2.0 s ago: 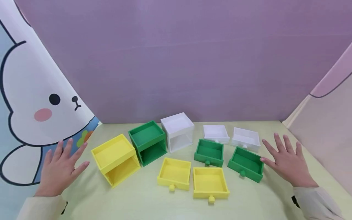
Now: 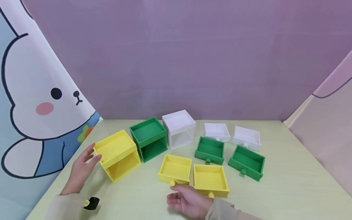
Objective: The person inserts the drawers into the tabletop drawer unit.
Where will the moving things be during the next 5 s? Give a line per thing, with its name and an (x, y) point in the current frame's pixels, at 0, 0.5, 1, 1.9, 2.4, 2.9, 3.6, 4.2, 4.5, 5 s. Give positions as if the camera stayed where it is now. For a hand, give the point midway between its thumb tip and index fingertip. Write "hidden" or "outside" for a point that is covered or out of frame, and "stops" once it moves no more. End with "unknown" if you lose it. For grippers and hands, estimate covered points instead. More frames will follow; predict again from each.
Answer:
yellow plastic drawer: (175, 169) (176, 169) (169, 172) (136, 177) (132, 180) (132, 176) (130, 176) (129, 176) (130, 176) (129, 172)
right hand: (169, 189) (174, 182) (170, 183) (140, 189) (136, 189) (135, 187) (132, 186) (133, 186) (134, 185) (134, 182)

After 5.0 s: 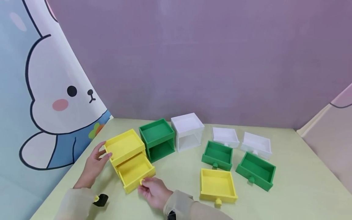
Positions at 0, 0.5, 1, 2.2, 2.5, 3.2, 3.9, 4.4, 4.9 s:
yellow plastic drawer: (136, 172) (135, 171) (134, 170) (131, 166) stops
right hand: (140, 182) (140, 182) (139, 180) (135, 172) (134, 171) (140, 182) (200, 210) (216, 206) (217, 209)

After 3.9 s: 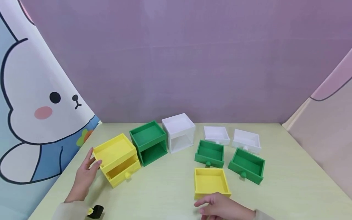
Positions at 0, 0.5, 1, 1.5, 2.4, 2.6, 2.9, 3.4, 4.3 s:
yellow plastic drawer: (211, 183) (211, 183) (211, 183) (212, 181) (204, 177) (198, 175) (189, 175) (164, 173) (136, 172)
right hand: (195, 210) (211, 204) (212, 207) (213, 195) (207, 191) (202, 190) (193, 189) (169, 188) (140, 187)

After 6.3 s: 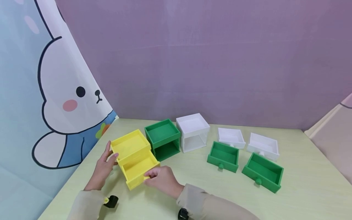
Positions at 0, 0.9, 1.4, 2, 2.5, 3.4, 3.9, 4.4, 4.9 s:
yellow plastic drawer: (140, 168) (139, 166) (138, 166) (137, 164) (136, 162) (134, 162) (133, 162) (142, 158) (142, 158)
left hand: (112, 147) (112, 146) (112, 146) (112, 146) (111, 146) (111, 146) (112, 146) (111, 141) (126, 128)
right hand: (142, 181) (141, 176) (140, 176) (139, 173) (137, 170) (135, 165) (136, 163) (155, 158) (184, 157)

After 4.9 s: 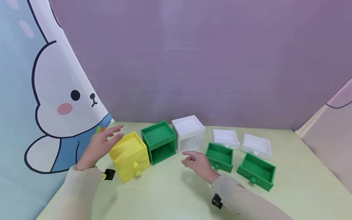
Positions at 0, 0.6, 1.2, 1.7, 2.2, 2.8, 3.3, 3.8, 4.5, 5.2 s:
green plastic drawer: (219, 156) (219, 156) (219, 156) (219, 155) (219, 154) (220, 157) (217, 156) (195, 157) (175, 162) (170, 160)
left hand: (122, 131) (145, 131) (144, 136) stops
right hand: (181, 158) (202, 160) (214, 165) (215, 166) (214, 168) (220, 165) (221, 165) (201, 169) (183, 172) (176, 169)

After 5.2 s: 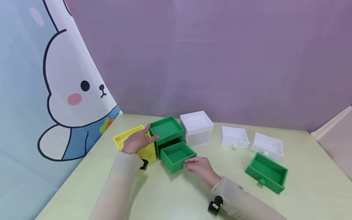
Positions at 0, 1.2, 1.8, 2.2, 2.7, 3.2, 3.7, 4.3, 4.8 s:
right hand: (183, 166) (180, 165) (177, 165) stops

